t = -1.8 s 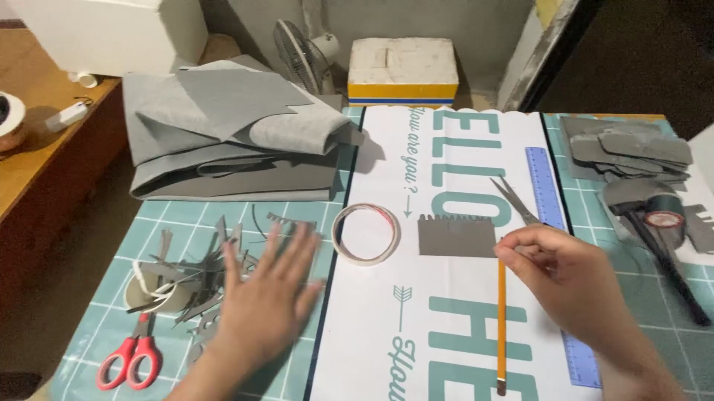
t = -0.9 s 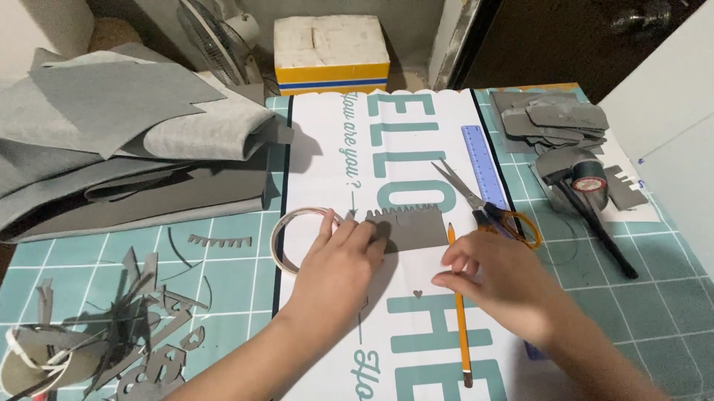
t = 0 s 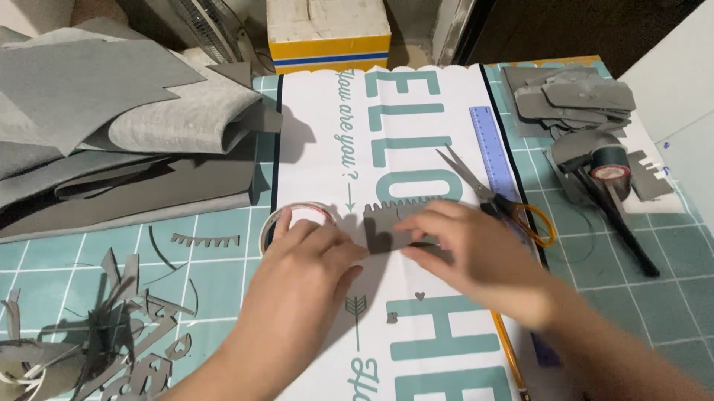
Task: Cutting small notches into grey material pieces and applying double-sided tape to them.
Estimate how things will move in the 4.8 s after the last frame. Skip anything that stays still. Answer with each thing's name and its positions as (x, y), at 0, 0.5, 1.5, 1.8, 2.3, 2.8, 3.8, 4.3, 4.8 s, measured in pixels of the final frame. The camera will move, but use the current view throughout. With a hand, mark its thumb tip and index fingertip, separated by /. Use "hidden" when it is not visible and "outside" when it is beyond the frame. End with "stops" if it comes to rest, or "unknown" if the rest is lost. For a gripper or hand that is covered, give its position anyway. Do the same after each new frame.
tiny grey heart cutout: (392, 317) (392, 317) (392, 317) (392, 317) (392, 317) (401, 296) (420, 274) stops
tiny grey cutout piece: hidden hidden (414, 280) (414, 282) hidden hidden (413, 236) (404, 234) (409, 237)
left hand: (353, 268)/(366, 255) (373, 266)/(374, 245) (394, 294)/(385, 290) (384, 271)/(380, 271) (386, 277)/(384, 268) (399, 286)/(390, 283) (385, 270)/(387, 243) (387, 277)/(392, 254) (385, 278)/(392, 253)
right hand: (409, 254)/(396, 235) (405, 278)/(396, 268) (418, 301)/(425, 280) (421, 282)/(420, 274) (420, 288)/(429, 285) (425, 276)/(433, 272) (420, 246)/(423, 256) (414, 246)/(412, 252) (416, 247)/(419, 244)

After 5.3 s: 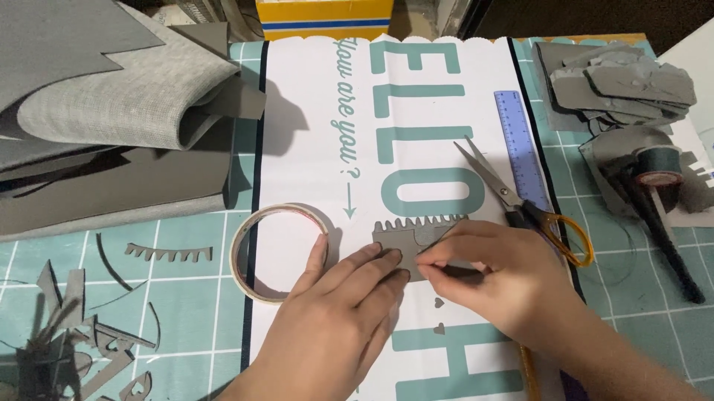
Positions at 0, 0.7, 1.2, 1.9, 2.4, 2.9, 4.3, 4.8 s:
tiny grey heart cutout: (438, 302) (438, 302) (441, 318) (446, 348) (433, 320) hidden hidden hidden
left hand: (393, 306)/(405, 279) (383, 301)/(398, 272) (388, 298)/(400, 270) (439, 354)/(440, 345) (427, 334)/(425, 327) (424, 324)/(435, 303) (422, 257)/(414, 271) (423, 259)/(417, 266)
right hand: (428, 267)/(425, 273) (450, 256)/(450, 256) (442, 301)/(449, 301) (441, 330)/(456, 350) (430, 329)/(448, 324) (456, 273)/(457, 282) (452, 268)/(448, 262) (444, 270)/(448, 270)

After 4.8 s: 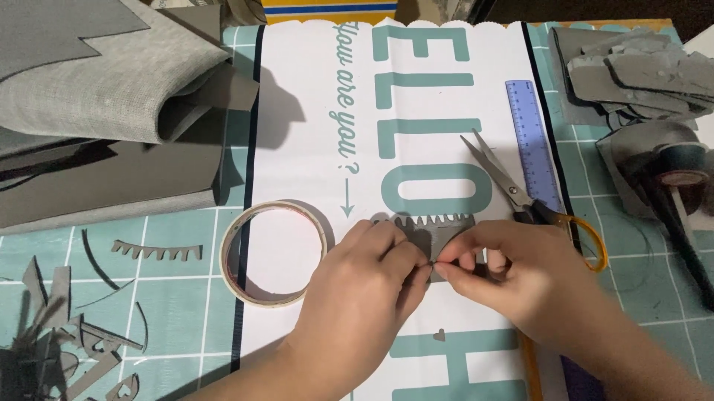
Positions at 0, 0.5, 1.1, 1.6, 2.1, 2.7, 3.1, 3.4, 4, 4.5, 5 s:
roll of double-sided tape: (276, 253) (276, 253) (276, 253) (276, 253) (276, 253) (314, 233) (313, 220) (259, 225) (258, 235) stops
orange-handled scissors: (525, 204) (525, 204) (525, 204) (525, 204) (525, 204) (542, 217) (545, 238) (709, 244) outside outside (565, 224)
grey scrap with tape strips: outside outside outside outside outside outside outside outside outside outside (375, 346)
left hand: (422, 263)/(415, 270) (421, 266)/(418, 264) (422, 263)/(419, 257) (361, 273)/(363, 270) (246, 248)/(251, 244) (301, 291)/(299, 282) (307, 290)/(295, 265) (279, 272)/(265, 260) (296, 271)/(266, 249) (309, 280)/(295, 261) (365, 339)/(364, 318)
right hand: (444, 273)/(449, 273) (447, 275)/(448, 271) (451, 268)/(452, 260) (503, 258)/(501, 259) (668, 180)/(665, 196) (577, 280)/(596, 268) (580, 318)/(566, 274) (680, 283)/(686, 282) outside outside (462, 306)/(507, 302)

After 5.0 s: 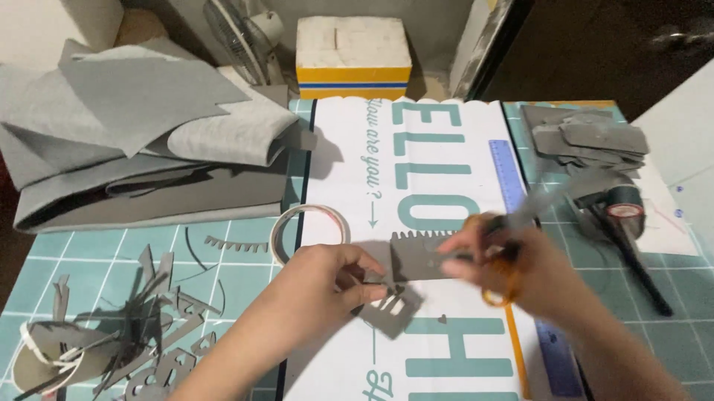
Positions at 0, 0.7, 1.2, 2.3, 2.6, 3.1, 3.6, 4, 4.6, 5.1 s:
orange-handled scissors: (515, 223) (504, 258) (489, 262) (509, 225) (526, 274) (549, 304) (560, 232) (445, 290) (441, 299) (441, 300)
grey scrap with tape strips: (390, 309) (364, 318) (364, 320) (363, 293) stops
small white tape strip: hidden (366, 312) hidden hidden (423, 305) (422, 319) (412, 258) (386, 229) (397, 245) (396, 243)
left hand: (386, 293)/(384, 284) (344, 303)/(373, 300) (363, 311)/(370, 320) (391, 312)/(386, 318) (419, 293)/(432, 285) (430, 302)/(431, 263) (402, 267)/(403, 268) (377, 235)/(378, 239) (391, 249)/(395, 250) (390, 249)/(395, 247)
right hand: (450, 271)/(478, 268) (450, 288)/(470, 281) (444, 274)/(477, 282) (457, 255)/(476, 256) (440, 311)/(468, 308) (452, 301)/(413, 298) (476, 251)/(487, 251) (435, 320)/(462, 315) (419, 329)/(433, 310) (421, 333)/(438, 316)

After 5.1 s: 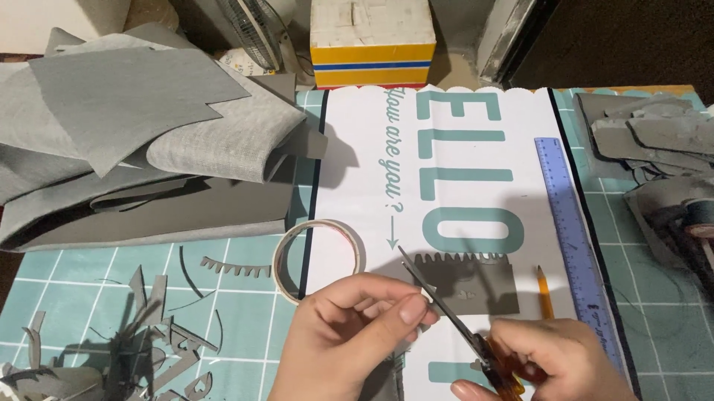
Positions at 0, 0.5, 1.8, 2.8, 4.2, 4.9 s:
orange-handled scissors: (476, 346) (475, 336) (454, 337) (585, 297) (624, 264) (612, 282)
tiny grey heart cutout: (425, 327) (425, 327) hidden hidden hidden (482, 328)
small white tape strip: (426, 296) (423, 290) hidden hidden (510, 289) (489, 326)
left hand: (419, 306)/(424, 300) (414, 301)/(419, 297) (398, 332)/(422, 249) (466, 341)/(418, 246) (462, 304)/(480, 236) (493, 349)/(434, 237)
right hand: (453, 394)/(473, 371) (460, 376)/(534, 378) (502, 354)/(510, 331) (489, 356)/(539, 342) (530, 308)/(569, 308) (499, 329)/(533, 321)

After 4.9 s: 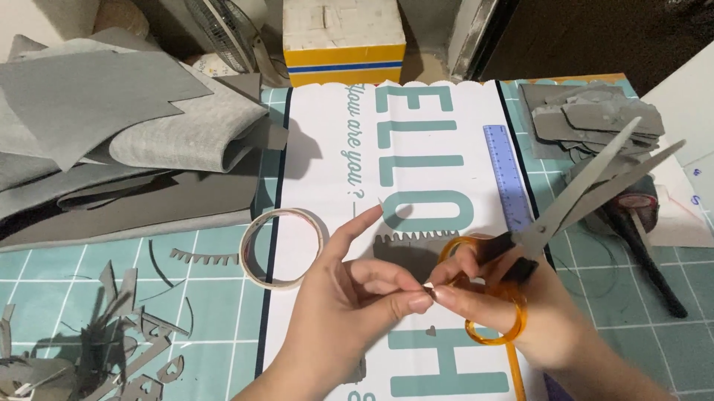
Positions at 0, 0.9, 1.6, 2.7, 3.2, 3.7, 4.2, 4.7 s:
orange-handled scissors: (532, 241) (534, 272) (508, 286) (535, 267) (520, 274) (510, 281) (527, 245) (542, 262)
tiny grey heart cutout: (430, 292) (429, 296) (426, 312) (430, 303) (430, 308) (426, 309) (426, 300) (431, 307)
small white tape strip: (430, 286) (432, 301) (427, 314) hidden hidden (427, 310) (429, 302) (436, 312)
left hand: (424, 299)/(380, 211) (419, 296)/(396, 230) (419, 313)/(407, 238) (420, 303)/(421, 282) (422, 307)/(416, 262) (420, 306)/(394, 232) (419, 301)/(411, 253) (421, 307)/(423, 285)
right hand: (442, 290)/(471, 281) (444, 300)/(487, 301) (440, 313)/(468, 309) (445, 309)/(490, 305) (441, 308)/(483, 309) (440, 313)/(452, 315) (455, 280)/(501, 290) (447, 318)/(490, 310)

